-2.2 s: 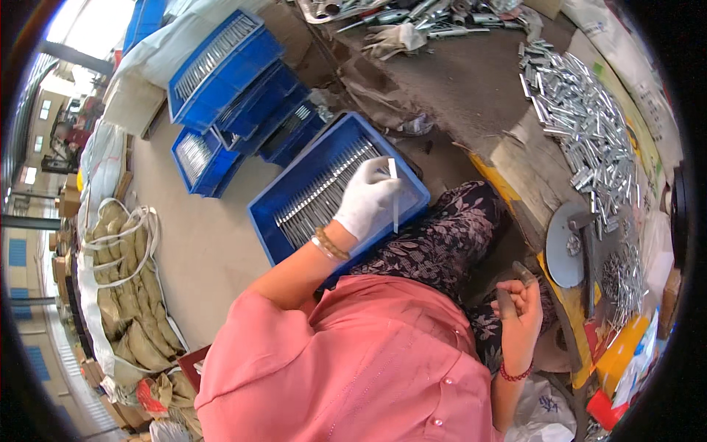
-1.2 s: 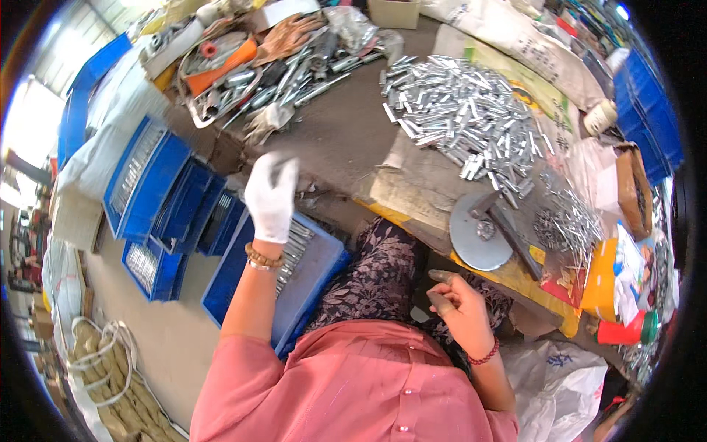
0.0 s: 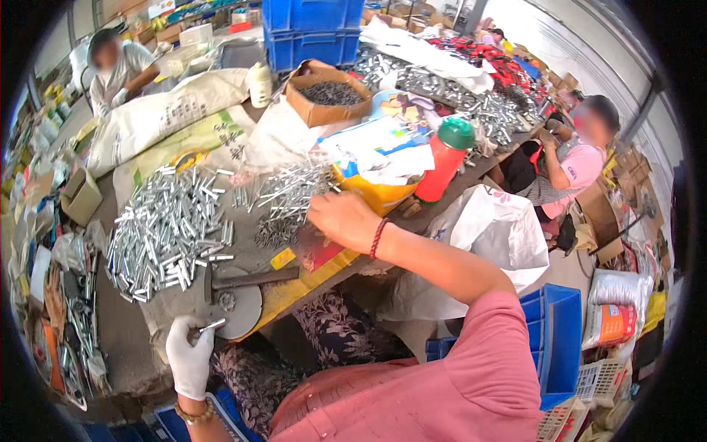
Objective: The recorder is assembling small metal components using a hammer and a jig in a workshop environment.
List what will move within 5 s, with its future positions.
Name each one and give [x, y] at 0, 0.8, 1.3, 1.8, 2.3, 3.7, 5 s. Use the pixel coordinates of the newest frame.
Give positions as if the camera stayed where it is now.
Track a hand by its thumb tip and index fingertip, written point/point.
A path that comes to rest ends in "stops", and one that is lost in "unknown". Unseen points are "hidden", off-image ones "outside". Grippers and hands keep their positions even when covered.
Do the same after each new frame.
short silver metal sleeve: [212, 325] [228, 321] [229, 321] [233, 319] [227, 324] [232, 319] [230, 318]
left hand: [206, 332]/[200, 329] [226, 327]/[220, 323] [228, 327]/[222, 323] [232, 328]/[225, 322] [226, 333]/[222, 326] [231, 326]/[224, 323] [231, 325]/[224, 322]
right hand: [324, 226]/[321, 220] [267, 306]/[260, 303] [259, 304]/[253, 303] [253, 302]/[251, 301] [317, 254]/[319, 246] [238, 309]/[237, 302] [242, 310]/[232, 306]

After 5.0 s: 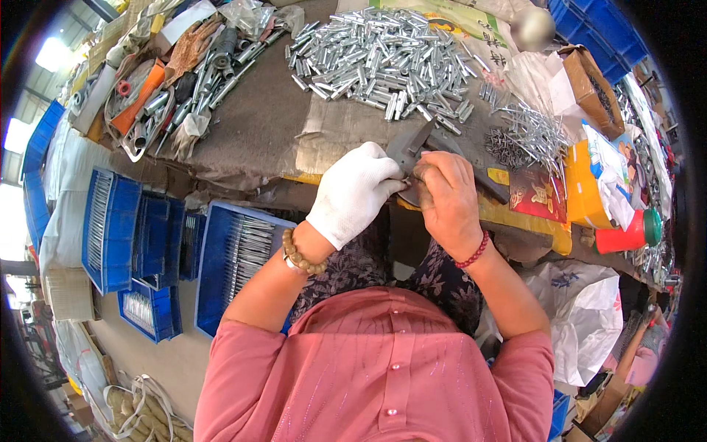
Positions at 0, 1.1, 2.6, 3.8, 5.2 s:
hammer with dark handle: [447, 146] [463, 173] [457, 167] stops
short silver metal sleeve: [402, 182] [405, 183] [404, 191] [235, 270] hidden
thin silver metal rod: hidden [439, 185] [412, 226] hidden hidden
left hand: [397, 189]/[394, 181] [396, 189]/[394, 182] [393, 212]/[380, 178] [239, 263]/[229, 264] [398, 171]/[391, 155]
right hand: [421, 185]/[421, 175] [485, 204]/[476, 173] [412, 251]/[416, 239] [403, 250]/[397, 233] [521, 149]/[520, 132]

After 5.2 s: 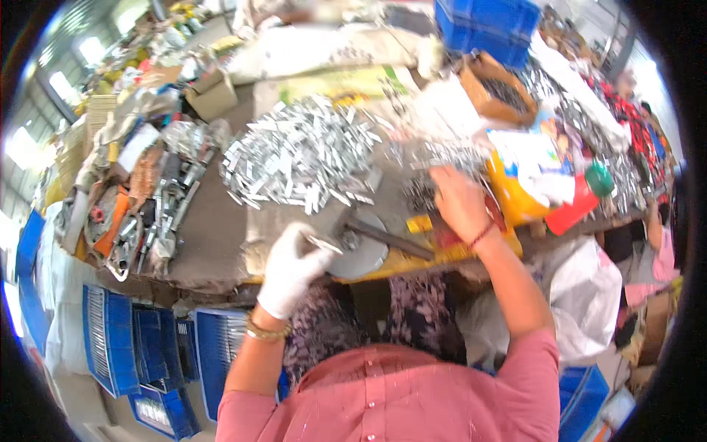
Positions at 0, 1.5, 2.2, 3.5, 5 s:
short silver metal sleeve: [325, 244] [337, 262] [336, 265] [340, 264] [342, 262]
left hand: [329, 253]/[321, 241] [331, 268]/[328, 259] [330, 272]/[326, 265] [333, 269]/[330, 263] [334, 269]/[331, 262]
right hand: [442, 188]/[434, 174] [385, 262]/[381, 259] [407, 236]/[409, 233] [407, 225]/[406, 215] [380, 246]/[381, 228]

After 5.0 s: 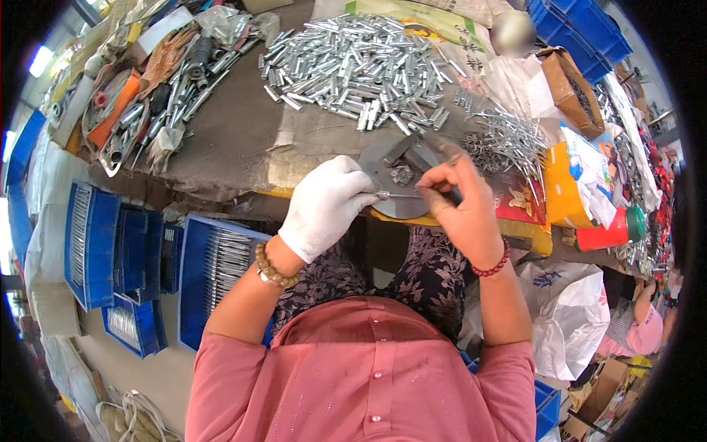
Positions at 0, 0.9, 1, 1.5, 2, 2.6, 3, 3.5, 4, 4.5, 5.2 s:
hammer with dark handle: [429, 164] [429, 164] [429, 164] [437, 190] [424, 175] [431, 174] stops
short silver metal sleeve: [380, 194] [379, 193] [381, 195] [379, 193] [378, 196] [376, 200] [310, 205] [218, 283] hidden hidden hidden
thin silver metal rod: [408, 197] [402, 196] [401, 196] [412, 197] [410, 197] [386, 237] [329, 246] [236, 298] hidden hidden hidden
left hand: [368, 200]/[368, 191] [372, 200]/[369, 190] [372, 200]/[369, 192] [369, 201]/[367, 192] [368, 203]/[366, 193] [364, 219]/[354, 187] [317, 223]/[300, 197] [223, 283]/[216, 282] [188, 264]/[187, 265] [290, 111]/[298, 97] [360, 188]/[358, 179]
right hand: [429, 190]/[437, 171] [397, 197]/[379, 163] [416, 194]/[409, 154] [452, 216]/[449, 190] [440, 196]/[434, 172] [384, 262]/[389, 249] [371, 268]/[366, 228] [377, 257]/[372, 233] [381, 258]/[373, 241] [387, 274]/[380, 254] [523, 181]/[540, 167]

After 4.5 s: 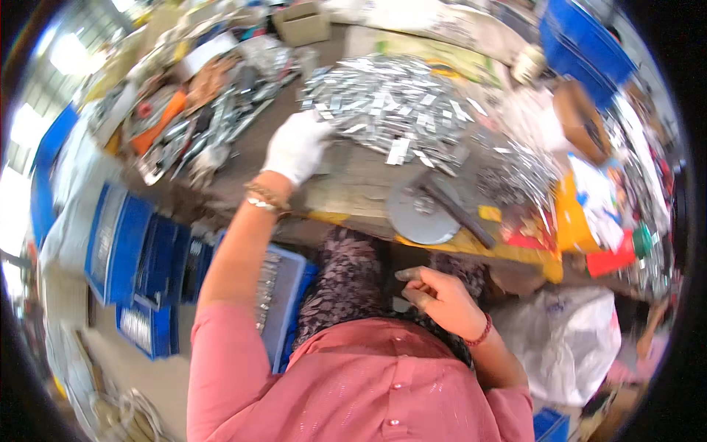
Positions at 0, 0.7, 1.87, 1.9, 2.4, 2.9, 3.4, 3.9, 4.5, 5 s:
thin silver metal rod: hidden [537, 209] [481, 211] [467, 215] [423, 223] [424, 224] [425, 224] [427, 224] hidden hidden
left hand: [324, 143]/[332, 131] [387, 216]/[385, 208] [393, 218]/[388, 211] [396, 218]/[391, 211] [392, 222]/[388, 214] [390, 223]/[391, 215] unknown
right hand: [407, 295]/[401, 277] [535, 210]/[550, 195] [507, 214]/[510, 207] [489, 219]/[493, 211] [448, 234]/[446, 230] [446, 230]/[446, 230] [489, 211]/[492, 205] [473, 196]/[480, 192] [417, 220]/[423, 214] [411, 226]/[414, 217]

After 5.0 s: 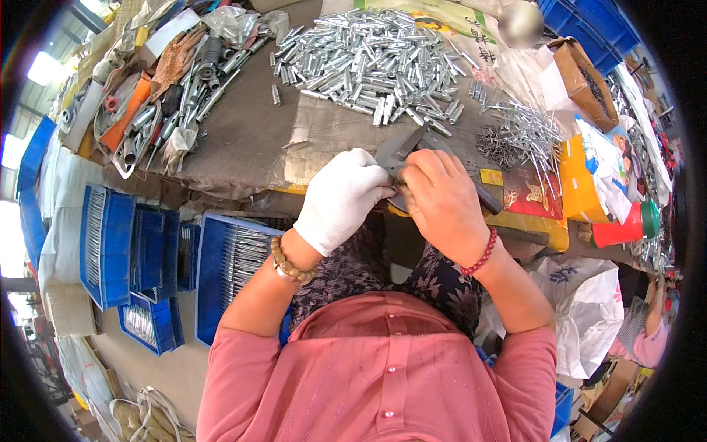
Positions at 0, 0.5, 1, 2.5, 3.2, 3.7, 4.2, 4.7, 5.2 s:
hammer with dark handle: [442, 147] [442, 147] hidden [454, 182] [464, 175] stops
short silver metal sleeve: [393, 187] hidden hidden [400, 186] [400, 189] [371, 196] [241, 283] hidden hidden
thin silver metal rod: hidden hidden hidden [432, 189] [414, 225] [382, 234] [264, 292] hidden hidden
left hand: [385, 195]/[382, 187] [392, 189]/[388, 179] [381, 191]/[375, 186] [393, 192]/[389, 187] [385, 211]/[387, 183] [376, 219]/[353, 182] [247, 284]/[235, 281] [225, 281]/[222, 286] [293, 105]/[283, 91]
right hand: [408, 192]/[412, 183] [417, 187]/[417, 175] [425, 190]/[429, 164] [470, 208]/[464, 185] [419, 248]/[421, 236] [391, 262]/[387, 246] [374, 256]/[366, 238] [387, 259]/[376, 244] [414, 263]/[403, 245]

